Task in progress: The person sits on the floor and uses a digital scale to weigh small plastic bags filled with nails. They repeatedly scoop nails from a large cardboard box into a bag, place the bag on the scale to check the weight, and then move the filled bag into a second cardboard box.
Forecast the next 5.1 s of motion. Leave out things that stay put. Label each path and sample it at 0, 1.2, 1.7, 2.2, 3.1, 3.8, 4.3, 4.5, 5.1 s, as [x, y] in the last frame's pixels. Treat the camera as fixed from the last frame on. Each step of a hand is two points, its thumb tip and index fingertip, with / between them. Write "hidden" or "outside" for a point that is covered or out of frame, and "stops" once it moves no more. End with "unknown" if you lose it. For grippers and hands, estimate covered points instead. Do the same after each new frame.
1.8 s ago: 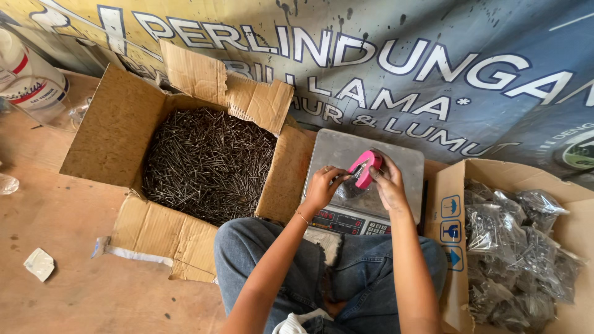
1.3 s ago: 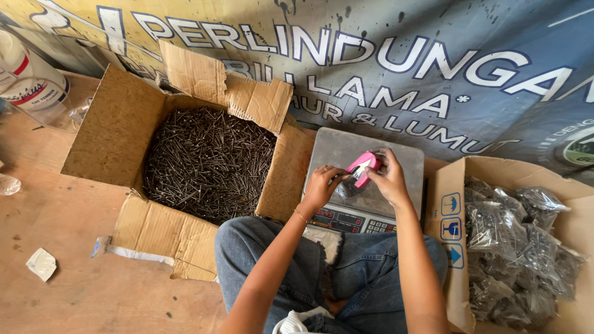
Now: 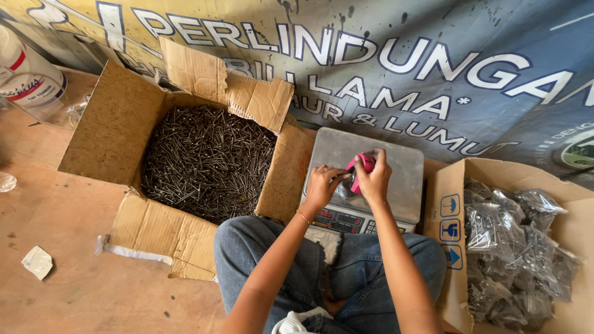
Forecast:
pink stapler: [360, 171] [363, 166] [363, 167] [391, 172] [391, 192] [393, 186] [403, 178] [399, 174] [382, 172]
clear plastic bag filled with nails: [344, 188] [344, 184] [349, 185] [358, 183] [356, 187] [362, 187] stops
left hand: [348, 175]/[348, 174] [352, 185]/[352, 168] [347, 180]/[348, 168] [352, 178]/[352, 168] [347, 171]/[343, 167] [365, 180]/[369, 167] [366, 177]/[363, 175] stops
right hand: [358, 157]/[368, 151] [364, 154]/[363, 159] [362, 151]/[368, 151] [376, 166]/[376, 160] [379, 179]/[378, 174] [375, 176]/[378, 173] [392, 166]/[408, 160] [388, 162]/[416, 154] [377, 166]/[394, 153]

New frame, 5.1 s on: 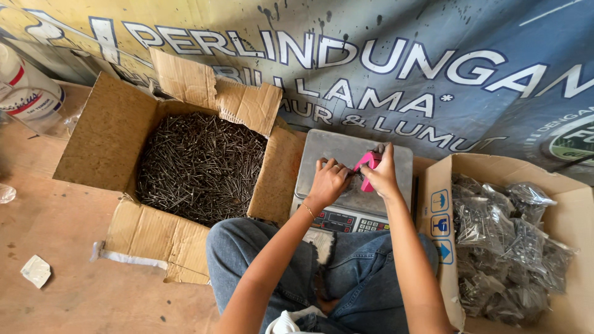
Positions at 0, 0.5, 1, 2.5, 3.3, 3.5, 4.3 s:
pink stapler: [368, 170] [365, 172] [365, 167] [361, 167] [369, 168] [379, 163] [317, 247]
left hand: [351, 176]/[348, 174] [352, 178]/[347, 174] [351, 179]/[346, 175] [353, 187]/[349, 164] [355, 189]/[352, 163] [343, 182]/[340, 166] [332, 168]/[325, 161]
right hand: [363, 164]/[378, 151] [359, 160]/[371, 150] [359, 150]/[371, 152] [364, 151]/[372, 156] [367, 155]/[382, 147] [376, 148]/[395, 142] [319, 223]/[321, 218]

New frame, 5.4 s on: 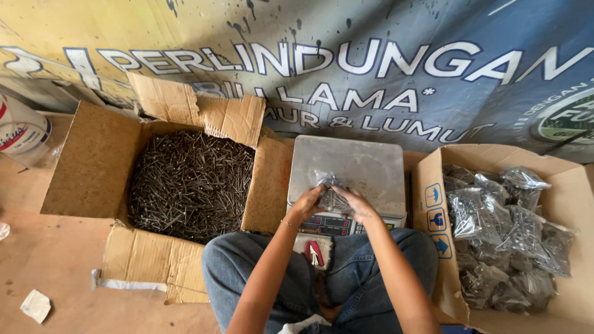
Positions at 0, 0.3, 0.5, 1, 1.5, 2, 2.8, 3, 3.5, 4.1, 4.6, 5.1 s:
clear plastic bag filled with nails: [330, 193] [332, 185] [334, 186] [361, 202] [465, 225] [494, 214] [507, 223] stops
left hand: [331, 183]/[328, 188] [337, 185]/[332, 189] [340, 187]/[333, 184] [362, 187]/[361, 196] [483, 218]/[463, 206] [519, 239]/[525, 210] [455, 245]/[437, 199] [385, 251]/[368, 206] [303, 247]/[299, 243] [291, 243]/[292, 246] [289, 243]/[291, 245] [298, 248]/[299, 242]
right hand: [332, 184]/[334, 191] [331, 196]/[342, 180] [341, 185]/[345, 177] [381, 196]/[376, 191] [492, 233]/[500, 222] [499, 234]/[517, 219] [435, 218]/[446, 213] [367, 228]/[380, 214] [304, 259]/[300, 241] [302, 254]/[301, 244] [308, 245]/[309, 242] [309, 241]/[311, 240]

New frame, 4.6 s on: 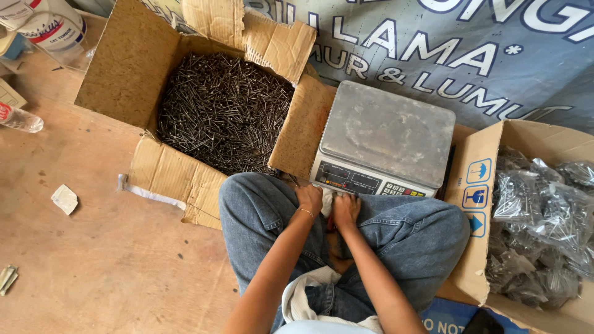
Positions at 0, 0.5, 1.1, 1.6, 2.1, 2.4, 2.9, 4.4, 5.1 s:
small open clear plastic bag: hidden hidden [333, 191] [336, 195] [348, 177] [342, 159] [363, 179] [361, 187] [365, 184]
left hand: [315, 193]/[316, 195] [322, 200]/[325, 195] [322, 196]/[325, 193] [329, 201]/[323, 193] [349, 170]/[347, 168] [346, 154]/[340, 152] [386, 197]/[367, 181] [345, 171]/[350, 176] [350, 180]/[350, 177]
right hand: [333, 200]/[334, 197] [334, 196]/[336, 196] [336, 197]/[337, 194] [345, 187]/[346, 185] [358, 170]/[365, 162] [359, 176]/[362, 178] [381, 170]/[378, 192] [385, 181]/[383, 177] [359, 194]/[379, 185]

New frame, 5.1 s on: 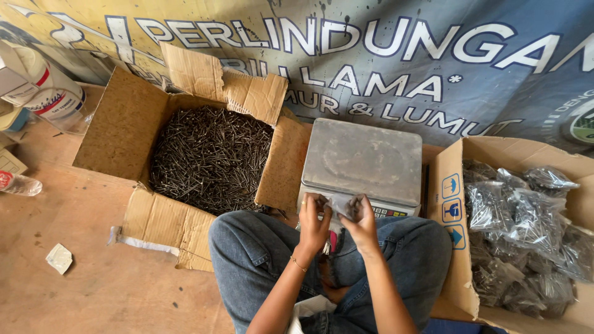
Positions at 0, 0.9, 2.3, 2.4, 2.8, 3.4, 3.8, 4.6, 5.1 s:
small open clear plastic bag: [340, 206] [328, 200] [208, 151] [207, 156] [209, 170] [211, 176] [215, 180] [214, 184] [233, 175]
handful of dark nails: hidden hidden hidden hidden hidden hidden hidden [243, 169] [224, 166]
left hand: [326, 204]/[325, 201] [314, 210]/[326, 205] [212, 149]/[210, 140] [204, 155]/[205, 145] [208, 177]/[202, 167] [215, 174]/[211, 176] [214, 186]/[213, 175] [207, 189]/[206, 178] [233, 181]/[231, 178]
right hand: [336, 216]/[353, 205] [338, 208]/[336, 207] [206, 167]/[205, 160] [204, 163]/[204, 152] [232, 187]/[241, 166] [237, 187]/[238, 166] [248, 182]/[240, 171] [245, 177]/[244, 167] [226, 175]/[221, 168]

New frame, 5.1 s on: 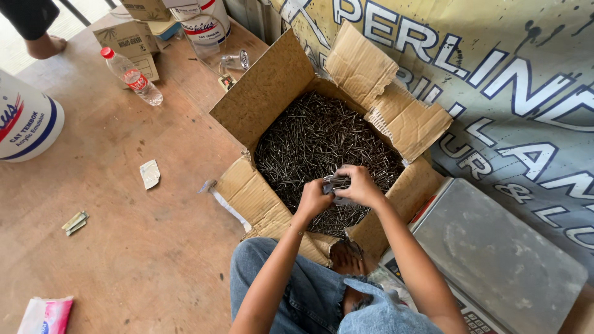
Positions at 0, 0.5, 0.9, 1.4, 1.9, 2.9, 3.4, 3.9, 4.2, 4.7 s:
small open clear plastic bag: [335, 190] [335, 191] [333, 188] [321, 183] [318, 185] [320, 188] [319, 192] [315, 193] [315, 195] [318, 198]
left hand: [333, 196]/[332, 191] [335, 196]/[335, 182] [329, 193]/[331, 179] [313, 188]/[319, 171] [312, 189]/[317, 172] [313, 191]/[320, 176] [309, 193]/[319, 180] [308, 193]/[315, 180] stops
right hand: [334, 192]/[333, 181] [344, 198]/[334, 185] [340, 185]/[330, 173] [335, 176]/[337, 156] [327, 170]/[329, 147] [321, 179]/[325, 160] [314, 161]/[325, 161] [314, 181]/[319, 165] [316, 180]/[321, 159] [323, 177]/[319, 162]

